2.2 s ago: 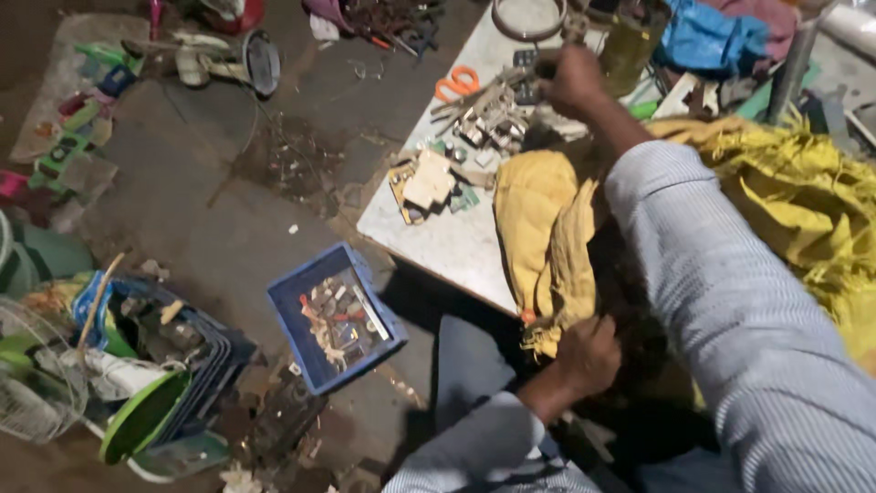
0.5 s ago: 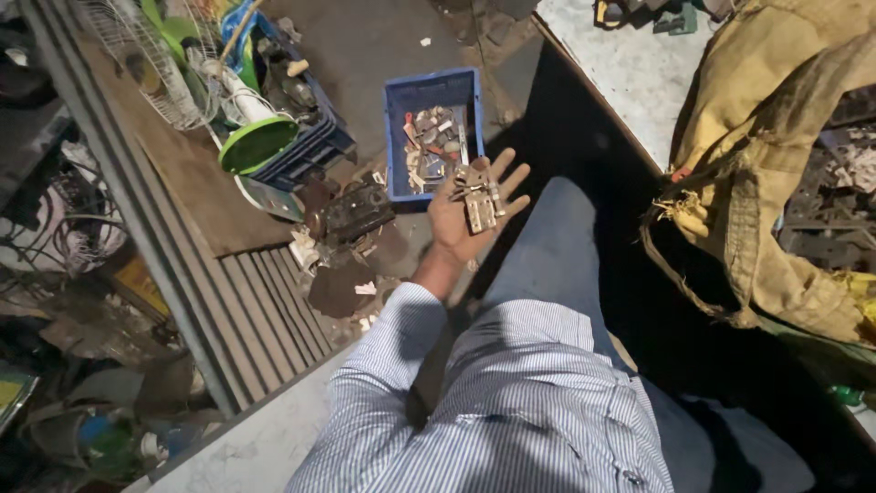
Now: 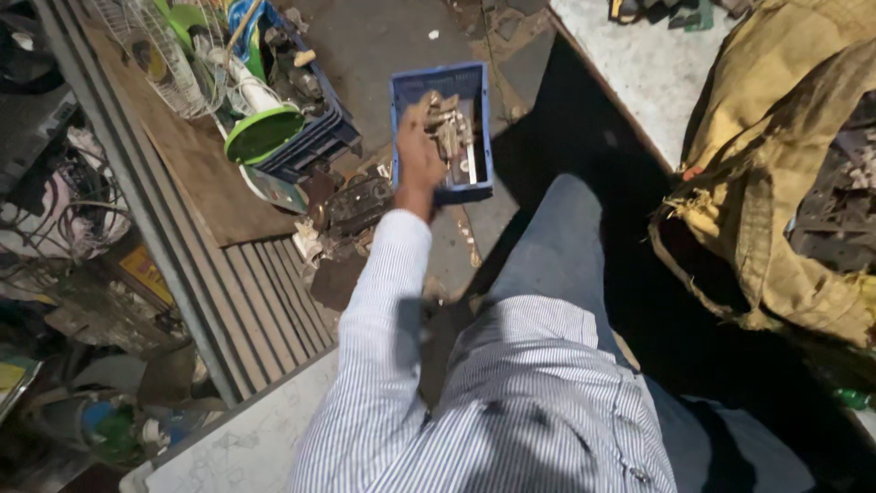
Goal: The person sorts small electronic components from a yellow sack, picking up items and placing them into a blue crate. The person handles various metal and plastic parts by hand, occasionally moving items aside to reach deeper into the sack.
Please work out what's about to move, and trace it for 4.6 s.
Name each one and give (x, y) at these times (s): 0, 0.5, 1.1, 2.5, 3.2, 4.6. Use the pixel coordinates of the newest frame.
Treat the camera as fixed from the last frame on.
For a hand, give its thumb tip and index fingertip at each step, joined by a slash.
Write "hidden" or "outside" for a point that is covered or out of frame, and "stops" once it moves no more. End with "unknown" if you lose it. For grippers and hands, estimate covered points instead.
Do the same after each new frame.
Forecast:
shiny slotted metal hinge plates: hidden hidden hidden hidden outside (763, 271)
left hand: (403, 115)/(425, 104) (466, 249)/(463, 252) (853, 232)/outside (839, 246)/(851, 229) outside/(875, 172) (779, 282)/(843, 249)

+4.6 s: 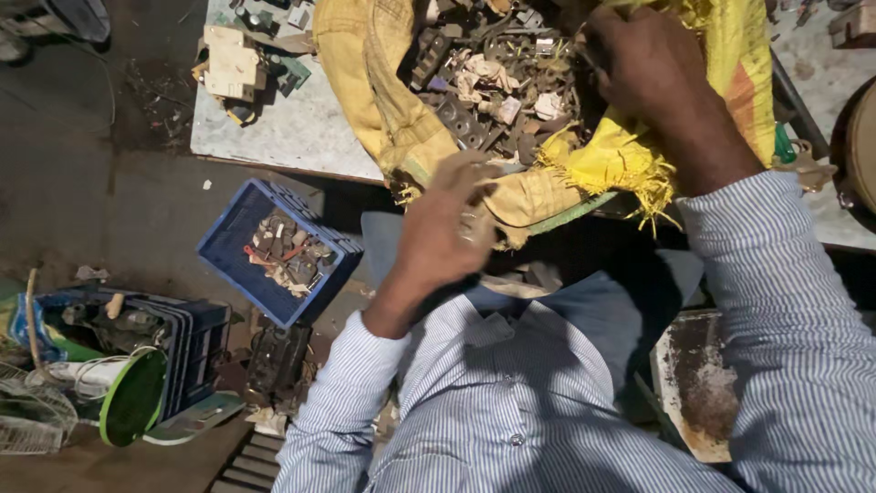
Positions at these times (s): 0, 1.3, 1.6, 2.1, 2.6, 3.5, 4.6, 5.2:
shiny slotted metal hinge plates: (472, 226) (504, 270) (492, 260) (459, 135) (435, 175) (431, 186) (430, 186) (465, 234)
bunch of off-white scraps: (486, 77) (486, 77) (486, 77) (486, 77) (486, 77) (486, 77) (523, 72) (518, 115)
left hand: (490, 221)/(494, 172) (505, 274)/(522, 225) (508, 264)/(521, 208) (448, 103)/(450, 76) (447, 160)/(432, 135) (449, 176)/(437, 154) (456, 184)/(442, 171) (482, 233)/(469, 211)
right hand: (595, 69)/(591, 25) (555, 132)/(564, 108) (573, 88)/(575, 54) (590, 41)/(579, 32) (550, 75)/(537, 57) (547, 121)/(545, 97) (509, 94)/(516, 70) (557, 140)/(558, 67)

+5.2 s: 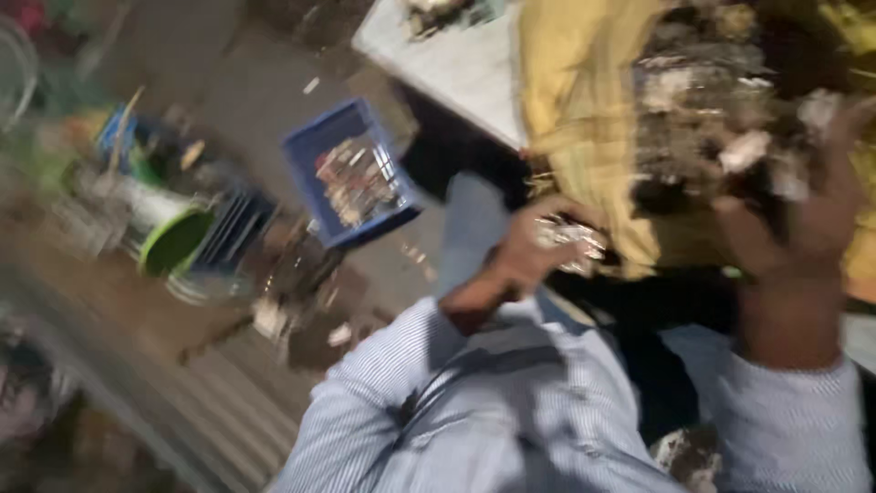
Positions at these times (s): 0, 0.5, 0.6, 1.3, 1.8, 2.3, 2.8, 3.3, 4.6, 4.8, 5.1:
shiny slotted metal hinge plates: (571, 240) (436, 289) (431, 291) (356, 250) (312, 208) (306, 193) (300, 197) hidden hidden hidden hidden
bunch of off-white scraps: (746, 151) (469, 148) (331, 157) hidden hidden hidden hidden hidden hidden hidden hidden
left hand: (588, 247)/(585, 220) (438, 281)/(439, 266) (431, 287)/(432, 272) (343, 243)/(348, 226) (255, 223)/(285, 183) (272, 213)/(273, 173) (270, 199)/(287, 175) (282, 254)/(301, 253) (639, 142)/(651, 125) (656, 129)/(664, 121) (676, 80)/(669, 70)
right hand: (738, 191)/(775, 122) (440, 171)/(452, 133) (346, 171)/(354, 121) (482, 195)/(469, 198) (469, 229)/(457, 230) (485, 234)/(473, 232) (486, 241)/(475, 240) (482, 271)/(471, 260) (716, 238)/(742, 223) stops

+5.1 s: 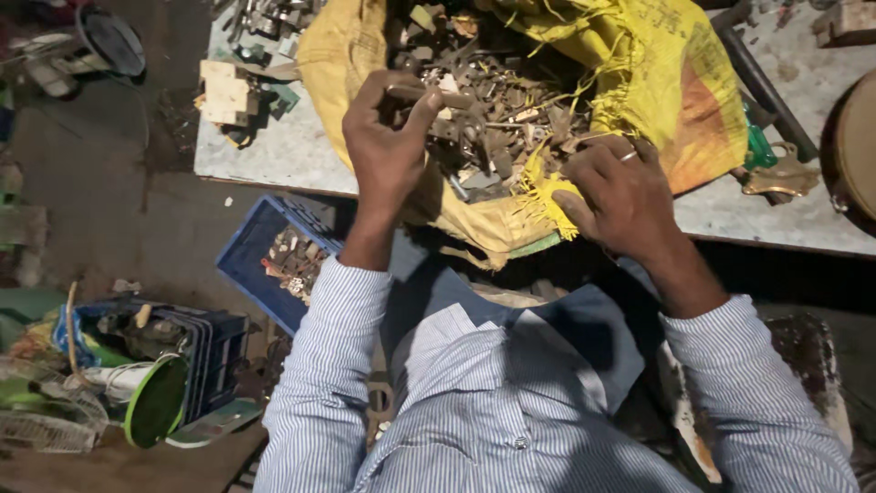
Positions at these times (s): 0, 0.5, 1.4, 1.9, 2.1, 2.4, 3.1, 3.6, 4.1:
long flat metal strip: (430, 96) (436, 155) (288, 34) outside outside outside outside (332, 177) (258, 263)
left hand: (435, 96)/(425, 91) (430, 158)/(420, 150) (290, 83)/(321, 104) outside outside outside outside (321, 205)/(316, 202) (269, 284)/(271, 279)
right hand: (555, 197)/(570, 177) (491, 204)/(502, 143) (468, 227)/(471, 186) (487, 218)/(490, 190) (490, 216)/(493, 189) (495, 219)/(499, 194) (498, 229)/(501, 208) (486, 221)/(483, 211) (487, 212)/(486, 205)

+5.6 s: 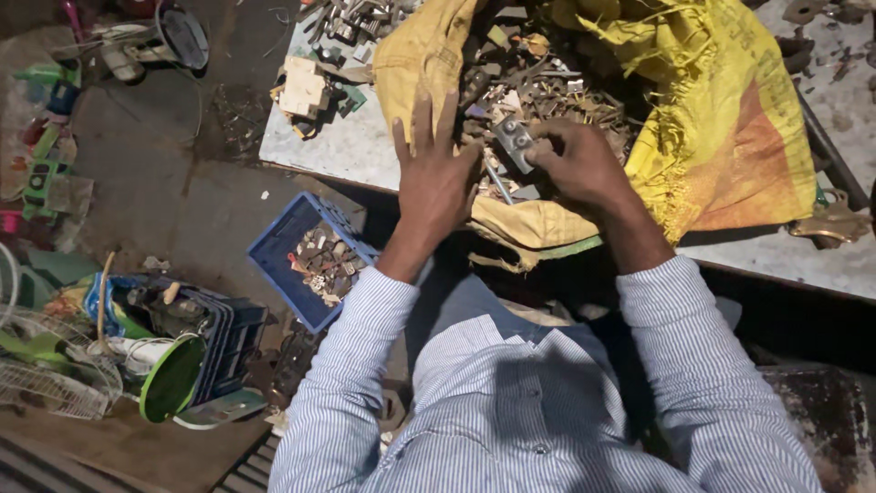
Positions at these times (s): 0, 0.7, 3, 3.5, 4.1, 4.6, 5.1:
gray metal plate with holes: (515, 142) (541, 137) hidden hidden hidden (557, 159) hidden
rusty brown flat piece: hidden (486, 144) (322, 399) (346, 446) hidden hidden hidden
left hand: (482, 164)/(479, 148) (460, 148)/(449, 130) (311, 398)/(314, 391) (334, 458)/(304, 483) (335, 350)/(319, 337) (508, 176)/(504, 153) (531, 148)/(543, 139)
right hand: (526, 153)/(528, 134) (551, 150)/(552, 131) unknown

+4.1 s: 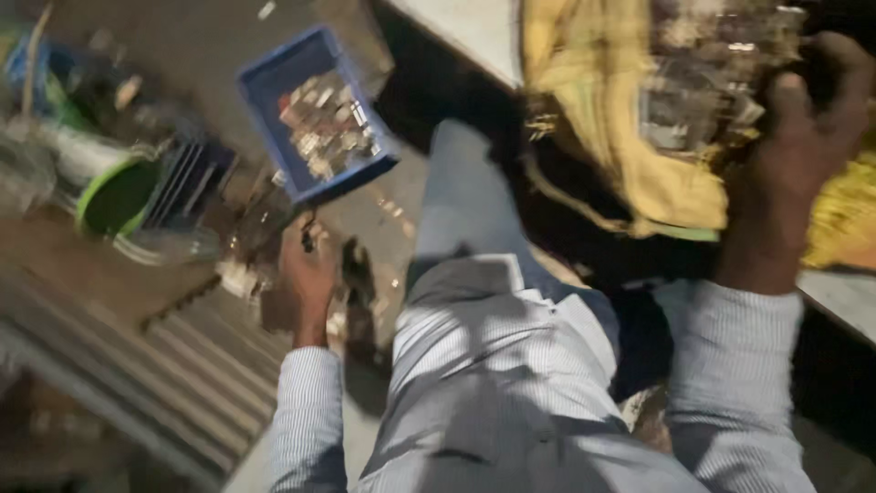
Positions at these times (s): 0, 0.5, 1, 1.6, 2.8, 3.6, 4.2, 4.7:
narrow dark gray metal bar: hidden hidden hidden outside (392, 109) hidden hidden hidden
thin metal rod: hidden hidden hidden hidden (780, 77) (633, 145) (676, 95) hidden
small dark square metal piece: hidden hidden hidden hidden hidden (611, 66) (660, 9) hidden
left hand: (327, 233)/(312, 214) (650, 103)/(670, 67) (665, 69)/(684, 60) (712, 47)/(718, 23) (427, 139)/(406, 102) (630, 81)/(643, 81) (691, 37)/(702, 32) (672, 95)/(670, 95)
right hand: (773, 83)/(812, 52) (825, 91)/(871, 57) (827, 89)/(866, 56) (731, 108)/(756, 82) (791, 104)/(784, 75) (742, 154)/(759, 151) (758, 132)/(769, 102) (696, 152)/(705, 130)

